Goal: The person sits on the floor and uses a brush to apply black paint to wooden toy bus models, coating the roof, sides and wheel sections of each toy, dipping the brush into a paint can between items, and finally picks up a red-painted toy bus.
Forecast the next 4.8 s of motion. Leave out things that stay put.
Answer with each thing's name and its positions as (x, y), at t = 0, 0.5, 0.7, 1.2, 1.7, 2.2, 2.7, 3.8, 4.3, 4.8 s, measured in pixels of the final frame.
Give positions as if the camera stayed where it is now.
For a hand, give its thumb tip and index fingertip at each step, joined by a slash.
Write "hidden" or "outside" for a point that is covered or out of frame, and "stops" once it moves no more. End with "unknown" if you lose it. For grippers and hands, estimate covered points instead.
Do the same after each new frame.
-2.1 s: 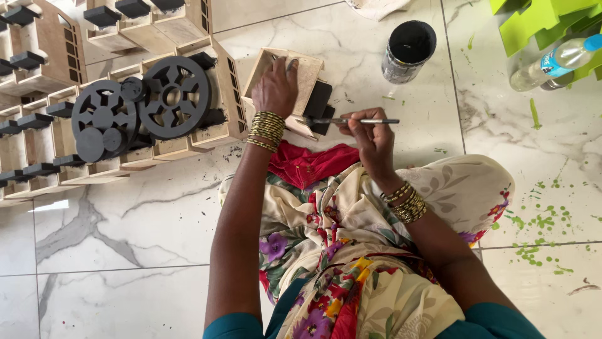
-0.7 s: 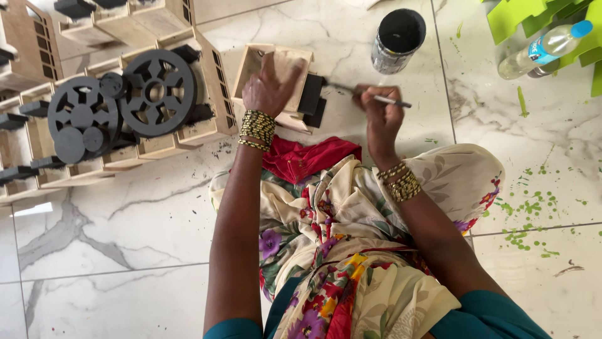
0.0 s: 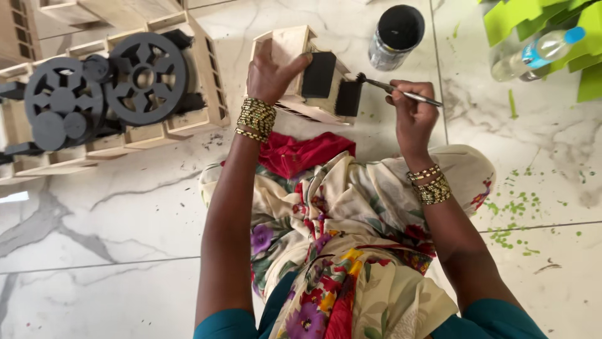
small wooden toy bus with black wheel blocks: (307, 77) (308, 71) (308, 71) (309, 71) (300, 72) (301, 72) (300, 92) (291, 103) stops
paintbrush: (399, 90) (385, 106) (374, 96) (369, 110) (384, 107) (372, 98) (410, 92) (368, 75) (367, 80) (369, 76)
left hand: (307, 61)/(267, 37) (317, 52)/(288, 39) (324, 52)/(290, 37) (325, 55)/(293, 38) (293, 53)/(285, 47) (290, 51)/(273, 44) (244, 76)/(246, 79) (232, 87)/(246, 110) stops
right hand: (396, 92)/(402, 89) (378, 107)/(375, 107) (368, 95)/(374, 93) (362, 112)/(362, 111) (379, 106)/(383, 105) (365, 103)/(361, 103) (411, 89)/(419, 86) (366, 74)/(368, 73) (362, 79)/(364, 80) (366, 76)/(367, 76)

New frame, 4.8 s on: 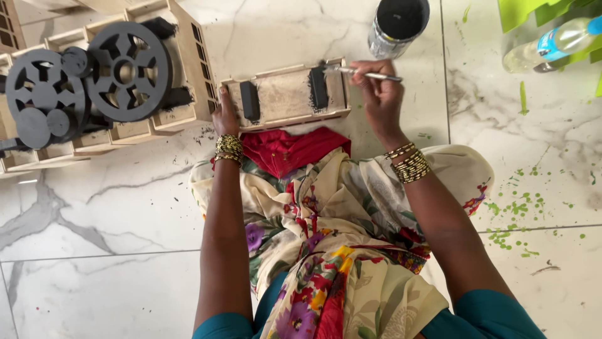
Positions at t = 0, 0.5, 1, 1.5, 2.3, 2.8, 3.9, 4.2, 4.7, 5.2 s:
small wooden toy bus with black wheel blocks: (285, 96) (288, 96) (291, 94) (292, 93) (294, 93) stops
paintbrush: (362, 73) (347, 65) (345, 99) (298, 113) (301, 120) (300, 118) (278, 105) (282, 82) (287, 78) (272, 102)
left hand: (220, 80)/(239, 103) (221, 82)/(241, 105) (224, 99)/(234, 92) (228, 95)/(240, 89) (231, 97)/(244, 92) (231, 97)/(245, 91) (232, 99)/(245, 93) (228, 101)/(242, 96) (227, 102)/(241, 97) (228, 99)/(243, 93)
right hand: (358, 74)/(360, 73) (337, 60)/(338, 62) (341, 98)/(343, 99) (302, 136)/(295, 132) (296, 134)/(290, 128) (294, 129)/(290, 124) (279, 107)/(280, 110) (282, 80)/(283, 83) (285, 76)/(287, 78) (270, 104)/(271, 105)

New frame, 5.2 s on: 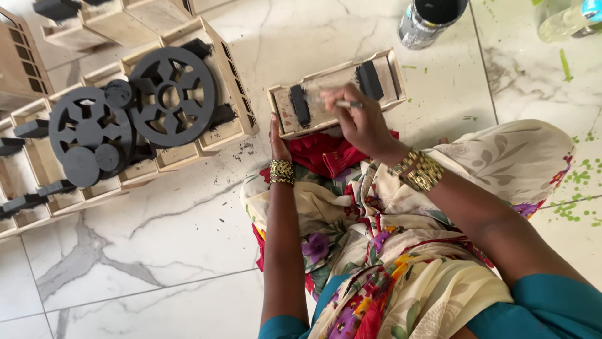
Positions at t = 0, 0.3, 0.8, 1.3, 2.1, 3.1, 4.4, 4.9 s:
small wooden toy bus with black wheel blocks: (336, 92) (336, 92) (344, 94) (346, 95) (349, 90) (341, 96) stops
paintbrush: (335, 102) (326, 124) (311, 130) (297, 143) (289, 110) (340, 91) (441, 51) (434, 49)
left hand: (270, 110)/(279, 103) (264, 111)/(275, 102) (272, 121)/(286, 103) (265, 127)/(292, 105) (266, 123)/(288, 105) (271, 110)/(284, 101) (278, 89)/(269, 89) (276, 87)/(269, 88)
right hand: (333, 103)/(334, 105) (323, 126)/(323, 123) (315, 162)/(313, 158) (301, 175)/(296, 167) (288, 131)/(281, 120) (341, 91)/(342, 93) (427, 52)/(430, 50) (420, 51)/(422, 50)

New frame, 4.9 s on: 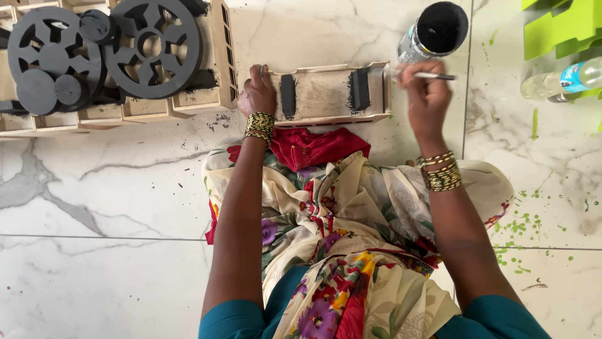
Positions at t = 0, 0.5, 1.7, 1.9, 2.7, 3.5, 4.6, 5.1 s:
small wooden toy bus with black wheel blocks: (327, 95) (327, 95) (330, 94) (330, 94) (336, 93) (338, 110) (335, 108) (334, 106)
paintbrush: (419, 74) (415, 72) (414, 105) (391, 110) (423, 116) (395, 130) (420, 136) (416, 134)
left hand: (266, 67)/(258, 66) (266, 65)/(263, 66) (267, 64)/(264, 66) (267, 60)/(262, 69) (294, 42)/(270, 26) (321, 101)/(310, 62) (306, 93)/(294, 59) (302, 91)/(289, 60)
right hand: (406, 72)/(408, 72) (414, 71)/(417, 70) (411, 105)/(413, 103) (389, 107)/(390, 106) (422, 117)/(426, 112) (398, 132)/(403, 130) (420, 141)/(426, 141) (416, 134)/(417, 138)

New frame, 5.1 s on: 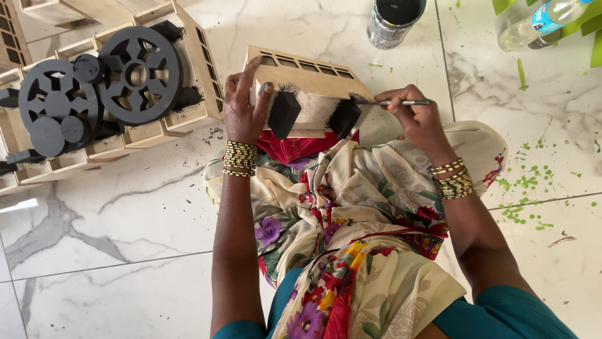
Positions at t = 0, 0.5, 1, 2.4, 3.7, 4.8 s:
paintbrush: (391, 103) (396, 102) (384, 104) (313, 142) (382, 84) (359, 53)
left hand: (272, 84)/(256, 59) (271, 84)/(256, 59) (279, 87)/(264, 59) (256, 60)/(244, 59) (240, 70)/(240, 79) (243, 87)/(243, 83)
right hand: (391, 104)/(392, 107) (399, 103)/(403, 104) (386, 105)/(393, 104) (320, 153)/(314, 154) (379, 87)/(378, 87) (359, 50)/(360, 54)

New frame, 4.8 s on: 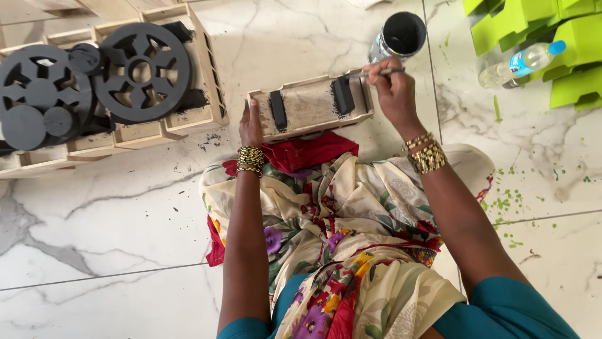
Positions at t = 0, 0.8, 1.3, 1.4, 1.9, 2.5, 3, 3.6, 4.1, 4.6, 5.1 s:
small wooden toy bus with black wheel blocks: (312, 105) (309, 104) (310, 104) (310, 104) (307, 87) (311, 94) (311, 94) (311, 94) (305, 74) (291, 89) (289, 90)
paintbrush: (374, 73) (439, 104) (434, 108) (432, 107) (432, 109) (430, 108) (445, 108) (433, 104) (425, 109) (424, 107) (428, 113)
left hand: (253, 94)/(248, 91) (232, 107)/(246, 108) (267, 123)/(278, 127) (284, 119)/(286, 125) (282, 88)/(272, 92) (307, 152)/(297, 137) (278, 140)/(285, 136) (291, 171)/(295, 158) (304, 77)/(282, 80) (261, 112)/(221, 105) (245, 114)/(226, 100)
right hand: (374, 71)/(375, 75) (443, 100)/(452, 97) (436, 103)/(444, 100) (435, 103)/(443, 99) (434, 105)/(442, 102) (434, 106)/(442, 103) (451, 109)/(459, 105) (437, 104)/(447, 101) (431, 110)/(437, 105) (428, 107)/(435, 104) (433, 114)/(440, 111)

